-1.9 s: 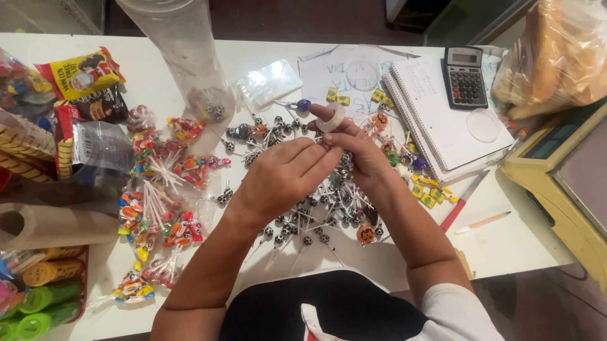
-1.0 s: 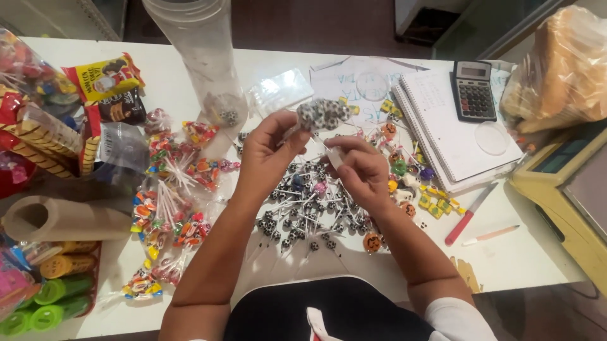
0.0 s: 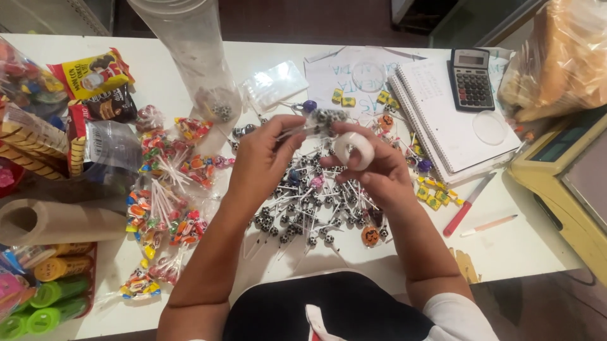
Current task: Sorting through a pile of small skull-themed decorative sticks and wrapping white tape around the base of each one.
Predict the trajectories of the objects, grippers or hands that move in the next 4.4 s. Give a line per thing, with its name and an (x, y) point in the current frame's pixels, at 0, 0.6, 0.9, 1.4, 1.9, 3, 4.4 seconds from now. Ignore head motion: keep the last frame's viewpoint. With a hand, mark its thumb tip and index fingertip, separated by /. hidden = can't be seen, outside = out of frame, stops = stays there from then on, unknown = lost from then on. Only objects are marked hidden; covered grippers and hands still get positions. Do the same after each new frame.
bagged bunch of black-and-white lollipops: (321, 121) (327, 156) (332, 155) (329, 159) (326, 156) (324, 159) (315, 173)
roll of whitish tape: (354, 152) (341, 146) (365, 132) (366, 131) (358, 125) (322, 121) (319, 130)
red-handled knife: (467, 206) (467, 206) (467, 206) (467, 206) (467, 206) (467, 206) (478, 197)
left hand: (301, 136)/(303, 124) (322, 165)/(322, 136) (330, 165)/(331, 141) (333, 162)/(339, 154) (344, 174)/(334, 152) (334, 169)/(350, 134) (333, 190)/(341, 150)
right hand: (357, 175)/(349, 167) (328, 160)/(328, 138) (344, 148)/(359, 118) (344, 149)/(357, 119) (339, 144)/(354, 124) (330, 156)/(342, 128) (467, 222)/(474, 208)

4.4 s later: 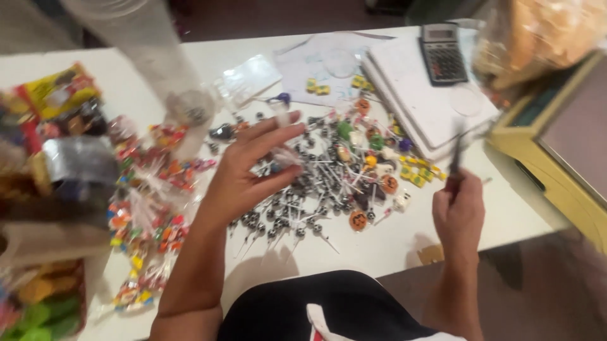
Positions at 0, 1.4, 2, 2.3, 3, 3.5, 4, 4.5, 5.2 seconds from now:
bagged bunch of black-and-white lollipops: (284, 159) (292, 184) (296, 187) (300, 187) (318, 243) (298, 192) (307, 185) (329, 201) (337, 204)
roll of whitish tape: (282, 116) (298, 139) hidden hidden hidden (282, 164) (285, 143) (299, 158) (309, 170)
red-handled knife: (455, 166) (332, 176) (328, 182) (324, 191) (393, 188) (433, 186) (418, 193) (404, 199) (404, 199)
left hand: (305, 173)/(306, 132) (305, 199)/(315, 152) (308, 183)/(316, 173) (317, 189)/(322, 184) (324, 232)/(323, 231) (301, 188)/(301, 178) (316, 186)/(305, 146) (326, 202)/(321, 161) (325, 188)/(312, 152)
right hand: (447, 192)/(453, 177) (328, 189)/(326, 181) (333, 192)/(327, 189) (327, 195)/(323, 203) (335, 233)/(333, 245) (433, 200)/(430, 177) (383, 191)/(386, 168) (336, 205)/(330, 182) (328, 212)/(330, 212)

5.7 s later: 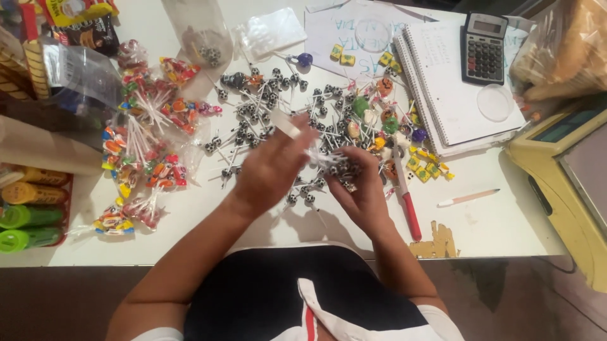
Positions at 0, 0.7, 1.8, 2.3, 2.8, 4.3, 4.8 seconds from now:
bagged bunch of black-and-white lollipops: (337, 166) (315, 183) hidden hidden hidden hidden (207, 93)
roll of whitish tape: (285, 124) (306, 128) (162, 49) (214, 101) (254, 136) hidden (440, 179)
left hand: (312, 153)/(321, 130) (299, 162)/(320, 135) (179, 89)/(186, 50) (238, 128)/(240, 104) (278, 163)/(274, 136) (225, 111)/(232, 105) (191, 88)/(199, 89)
right hand: (326, 180)/(344, 152) (310, 190)/(309, 178) (304, 187)/(321, 155) (310, 185)/(313, 155) (304, 189)/(288, 164) (434, 177)/(446, 161) (440, 170)/(457, 160)

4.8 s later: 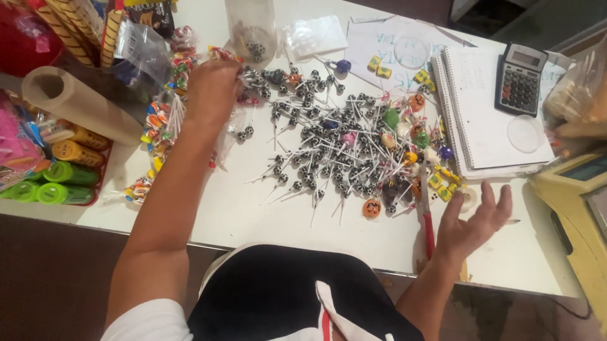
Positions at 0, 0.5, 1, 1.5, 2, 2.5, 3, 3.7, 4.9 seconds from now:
bagged bunch of black-and-white lollipops: (247, 85) (351, 159) (350, 166) hidden hidden hidden (259, 42) stops
pile of black-and-white lollipops: (324, 150) (324, 150) (324, 150) (324, 150) (324, 150) (324, 150) (324, 150) (323, 135) (323, 113)
left hand: (234, 79)/(241, 81) (334, 163)/(340, 160) (325, 172)/(337, 161) outside outside outside outside (313, 200)/(311, 155) (333, 188)/(332, 156)
right hand: (466, 191)/(485, 184) (351, 179)/(354, 138) (344, 183)/(341, 159) (416, 187)/(470, 143) (444, 186)/(509, 149) (444, 186)/(509, 144) (435, 184)/(492, 141) (312, 188)/(322, 149) (335, 159)/(342, 125)

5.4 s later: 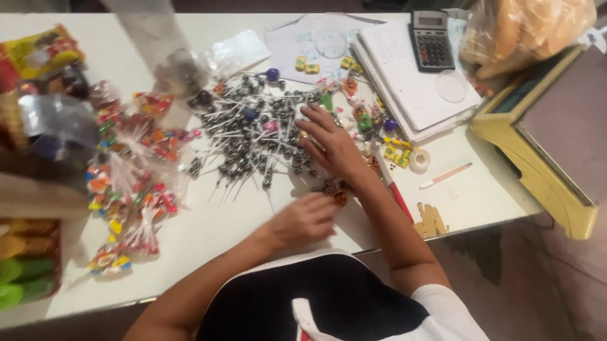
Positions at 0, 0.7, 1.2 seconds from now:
pile of black-and-white lollipops: (254, 128) (246, 139) (243, 149)
left hand: (340, 234)/(330, 225) (207, 103)/(210, 102) (214, 118)/(204, 115)
right hand: (300, 140)/(292, 122) (245, 89)/(230, 79) (233, 114)/(231, 109)

